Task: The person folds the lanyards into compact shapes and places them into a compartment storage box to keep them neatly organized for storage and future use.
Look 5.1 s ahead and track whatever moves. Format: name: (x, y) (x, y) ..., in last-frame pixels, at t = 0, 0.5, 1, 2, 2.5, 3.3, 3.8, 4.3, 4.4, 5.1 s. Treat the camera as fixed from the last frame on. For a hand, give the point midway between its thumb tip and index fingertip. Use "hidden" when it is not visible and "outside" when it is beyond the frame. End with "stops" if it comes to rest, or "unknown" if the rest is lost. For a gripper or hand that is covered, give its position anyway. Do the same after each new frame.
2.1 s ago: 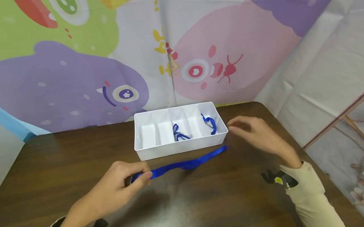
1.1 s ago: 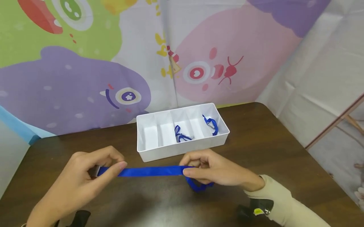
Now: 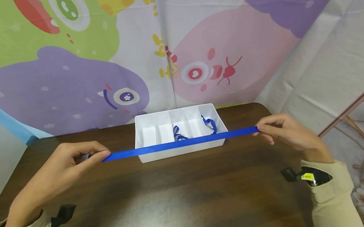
blue lanyard with white clip: (173, 145) (178, 143) (180, 142) (178, 155) (178, 160) (170, 168) (168, 177) (167, 179) (166, 179) (166, 183)
left hand: (110, 155) (111, 157) (113, 155) (104, 181) (110, 171) (121, 162) (129, 165) (137, 162) (140, 163) (163, 161)
right hand: (252, 130) (259, 121) (259, 118) (256, 121) (245, 131) (226, 136) (216, 144) (209, 144) (207, 145) (192, 149)

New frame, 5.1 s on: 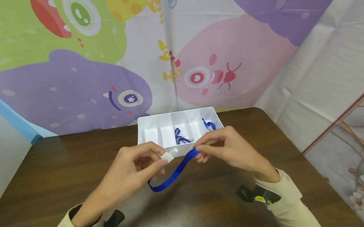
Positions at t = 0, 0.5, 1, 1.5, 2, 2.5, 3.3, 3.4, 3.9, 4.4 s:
blue lanyard with white clip: (168, 180) (172, 179) (170, 179) (167, 182) (175, 165) (176, 159) (181, 145) (181, 143) (181, 144) (184, 141)
left hand: (166, 159) (179, 159) (181, 158) (180, 158) (176, 162) (163, 160) (150, 153) (150, 152) (146, 155) (144, 149)
right hand: (194, 148) (186, 150) (183, 151) (182, 154) (192, 149) (206, 143) (221, 133) (222, 133) (223, 132) (228, 129)

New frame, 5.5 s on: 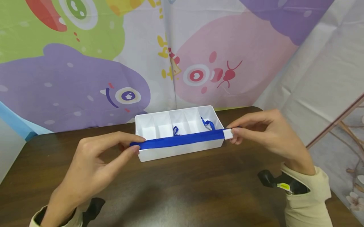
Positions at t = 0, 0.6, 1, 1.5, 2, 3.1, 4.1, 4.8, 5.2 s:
blue lanyard with white clip: (181, 140) (179, 154) (178, 159) (179, 169) (174, 162) (169, 159) (163, 168) (173, 150) (177, 150)
left hand: (141, 145) (138, 175) (142, 181) (149, 193) (152, 174) (165, 164) (172, 158) (157, 154) (161, 152)
right hand: (229, 129) (223, 132) (218, 135) (210, 144) (202, 147) (185, 153) (170, 162) (190, 142) (197, 144)

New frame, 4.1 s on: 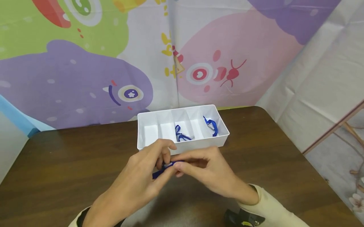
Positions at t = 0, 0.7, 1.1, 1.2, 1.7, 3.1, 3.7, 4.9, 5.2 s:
blue lanyard with white clip: (166, 167) (177, 149) (181, 149) (182, 150) (179, 151) (187, 151) (184, 163) (189, 181) (184, 172)
left hand: (175, 157) (161, 153) (165, 150) (166, 150) (159, 145) (172, 157) (168, 162) (179, 194) (180, 174)
right hand: (173, 161) (194, 141) (200, 143) (201, 145) (200, 148) (202, 145) (200, 159) (195, 172) (189, 168)

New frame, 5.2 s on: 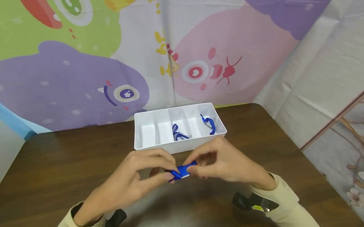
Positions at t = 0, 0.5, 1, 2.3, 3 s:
blue lanyard with white clip: (180, 172) (173, 164) (172, 158) (164, 143) hidden
left hand: (175, 174) (171, 155) (171, 154) (150, 152) unknown
right hand: (185, 167) (178, 158) (175, 159) (169, 142) unknown

